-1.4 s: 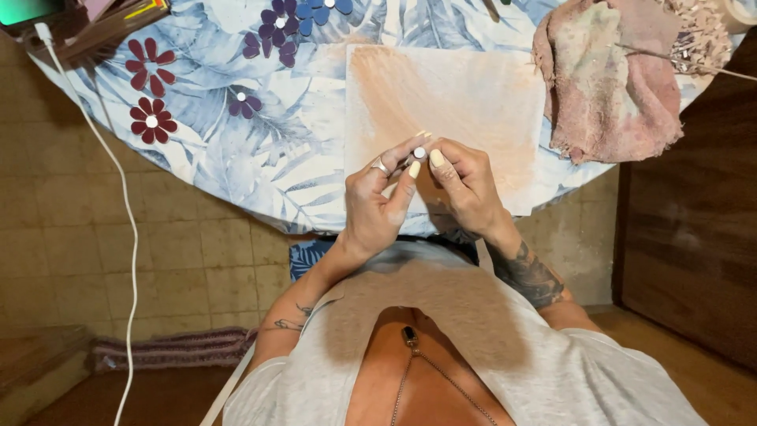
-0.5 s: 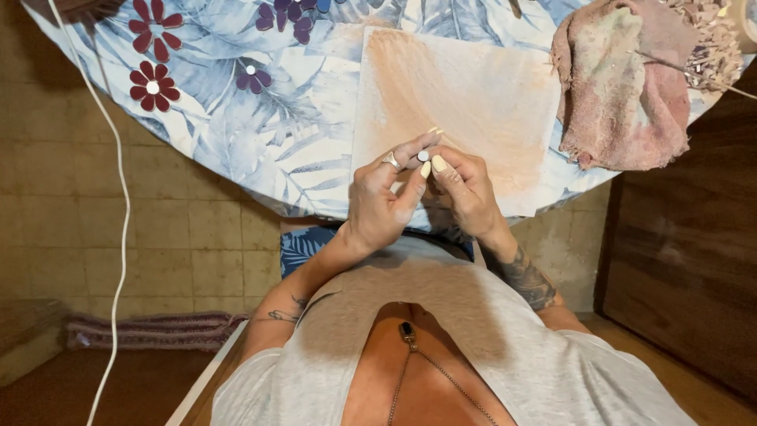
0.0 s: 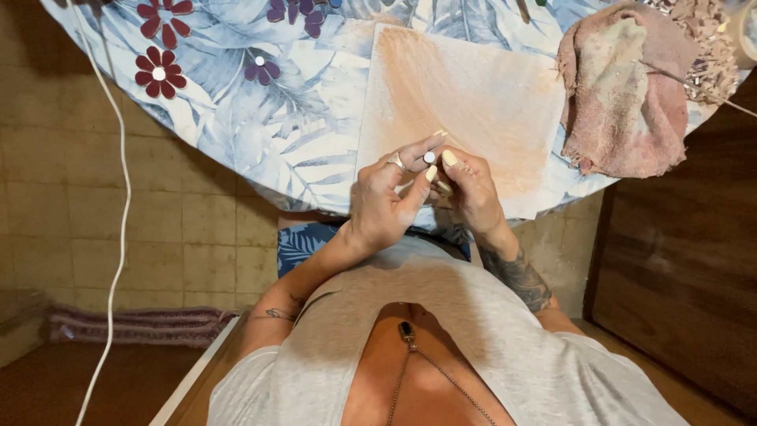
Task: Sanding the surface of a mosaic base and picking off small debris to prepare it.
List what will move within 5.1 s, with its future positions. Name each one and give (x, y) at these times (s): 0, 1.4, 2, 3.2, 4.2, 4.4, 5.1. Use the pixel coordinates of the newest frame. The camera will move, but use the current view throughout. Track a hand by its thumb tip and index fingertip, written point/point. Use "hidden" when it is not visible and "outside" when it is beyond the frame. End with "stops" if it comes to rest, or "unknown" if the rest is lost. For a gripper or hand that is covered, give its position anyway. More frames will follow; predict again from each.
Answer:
small round white mosaic tile: (429, 157) (281, 116) stops
maroon petal-shaped mosaic tile: (180, 26) hidden hidden (430, 149) hidden hidden hidden
left hand: (431, 174)/(440, 142) (270, 126)/(247, 131) (185, 40)/(154, 34) (412, 159)/(421, 147) (456, 202)/(459, 172) (450, 216)/(455, 174) (451, 236)/(454, 177)
right hand: (449, 163)/(428, 170) (459, 146)/(446, 144) (454, 150)/(445, 148) (437, 146)/(426, 160) (487, 166)/(500, 167) (500, 181)/(507, 180) (522, 187)/(525, 190)

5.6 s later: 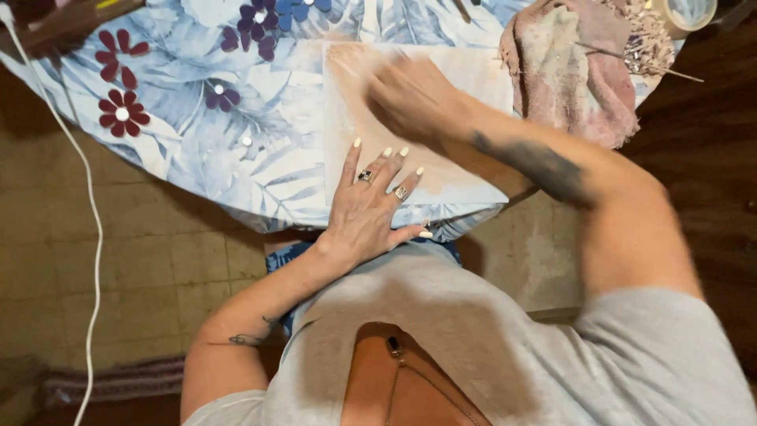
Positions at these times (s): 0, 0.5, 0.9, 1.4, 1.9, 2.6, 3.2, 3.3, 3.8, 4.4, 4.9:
maroon petal-shaped mosaic tile: hidden hidden hidden (468, 161) (453, 169) hidden hidden hidden hidden hidden hidden
left hand: (426, 233)/(419, 175) (424, 235)/(419, 173) (428, 235)/(422, 173) (446, 179)/(444, 160) (450, 177)/(438, 173) (432, 226)/(424, 170) (432, 231)/(421, 169) (431, 230)/(422, 169) (437, 239)/(423, 170) (430, 238)/(420, 170) (430, 233)/(420, 167)
right hand: (371, 105)/(379, 97) (364, 76)/(381, 91) (495, 171)/(501, 170) (476, 157)/(477, 173) (455, 171)/(462, 178) (349, 65)/(359, 72) (390, 101)/(404, 113) (340, 63)/(358, 70) (441, 147)/(449, 145) (470, 174)/(478, 173) (450, 153)/(451, 145)

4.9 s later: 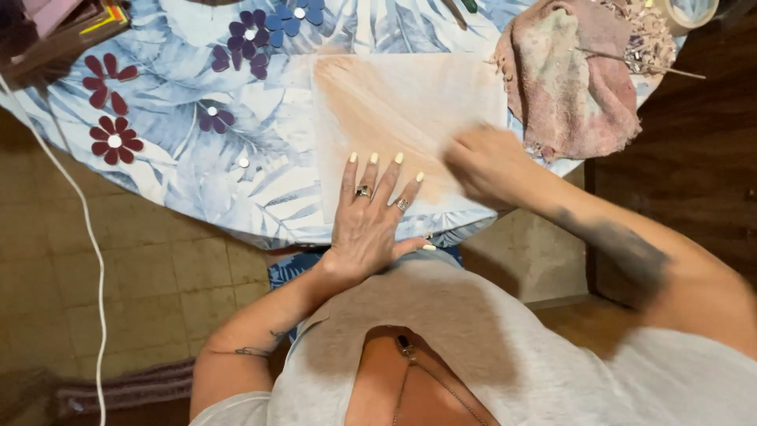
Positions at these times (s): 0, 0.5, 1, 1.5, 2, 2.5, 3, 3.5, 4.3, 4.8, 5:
maroon petal-shaped mosaic tile: hidden (424, 162) (419, 161) hidden hidden hidden hidden (429, 153) (422, 170) (414, 171) (413, 174)
left hand: (432, 247)/(419, 181) (430, 190)/(423, 136) (423, 173)/(425, 143) (411, 206)/(410, 166) (414, 225)/(402, 172) (415, 233)/(404, 173) (415, 231)/(402, 173) (416, 184)/(416, 132) (417, 179)/(421, 161) (416, 184)/(417, 162) (416, 185)/(416, 165)
right hand: (449, 165)/(450, 156) (423, 157)/(423, 175) (418, 151)/(417, 174) (469, 173)/(484, 178) (325, 63)/(342, 67) (428, 144)/(435, 148) (496, 178)/(502, 179) (434, 144)/(423, 161) (420, 165)/(424, 183) (424, 164)/(421, 186) (416, 171)/(420, 193)

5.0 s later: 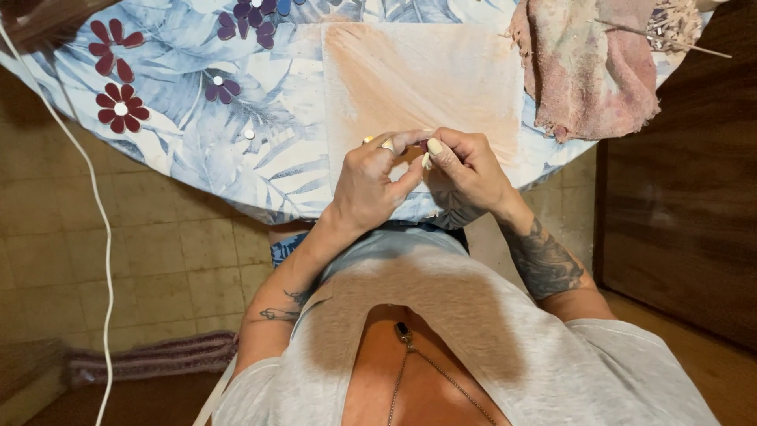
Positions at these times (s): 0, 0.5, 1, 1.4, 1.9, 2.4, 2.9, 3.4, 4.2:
white sandpaper sheet with orange dust stains: (423, 106) (423, 106) (423, 106) (423, 106) (423, 106) (423, 106) (428, 101) (427, 101) (476, 43)
left hand: (428, 157)/(429, 136) (425, 155)/(417, 151) (414, 196)/(405, 155) (410, 201)/(404, 155) (411, 204)/(403, 152) (411, 208)/(407, 156) (378, 159)/(350, 100) (364, 169)/(345, 126) (354, 133)/(337, 84)
right hand: (428, 144)/(431, 166) (425, 147)/(432, 177) (426, 136)/(440, 135) (385, 96)/(408, 110) (359, 67)/(379, 82) (540, 119)/(545, 121) (518, 114)/(518, 128) (523, 109)/(509, 125) (609, 1)/(592, 10)

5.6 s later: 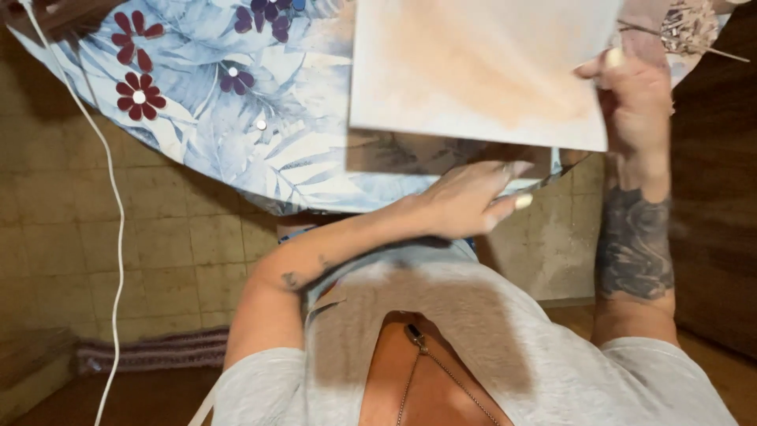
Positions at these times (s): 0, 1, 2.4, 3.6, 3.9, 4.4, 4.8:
maroon petal-shaped mosaic tile: hidden (446, 118) (417, 131) hidden hidden hidden hidden
white sandpaper sheet with orange dust stains: (483, 57) (430, 83) stops
left hand: (525, 201)/(530, 166) (406, 174)/(408, 156) (411, 154)/(395, 130) (409, 192)/(400, 140) (411, 198)/(399, 139) stops
right hand: (597, 67)/(589, 69) (451, 115)/(442, 137) (423, 135)/(439, 147) (361, 61)/(383, 75) (481, 149)/(485, 151) (386, 106)/(402, 109) (381, 106)/(395, 105)

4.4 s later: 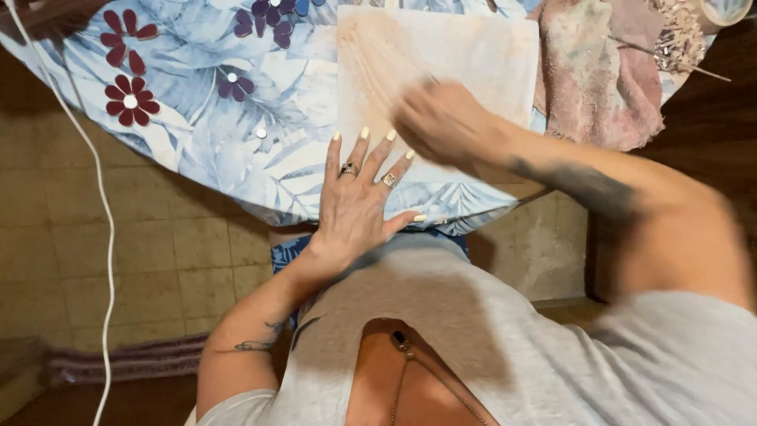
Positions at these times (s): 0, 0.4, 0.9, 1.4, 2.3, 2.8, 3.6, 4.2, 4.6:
maroon petal-shaped mosaic tile: hidden hidden hidden (437, 137) (437, 148) (436, 157) hidden hidden hidden
left hand: (419, 212)/(408, 156) (420, 218)/(409, 158) (425, 218)/(413, 156) (451, 138)/(443, 127) (430, 159)/(438, 132) (428, 175)/(425, 144) (402, 192)/(399, 159) stops
right hand: (394, 121)/(410, 124) (388, 121)/(402, 120) (531, 175)/(532, 160) (449, 139)/(431, 157) (445, 150)/(427, 162) (437, 156)/(436, 164) (433, 142)/(448, 147) (345, 54)/(368, 66) (515, 136)/(521, 138)

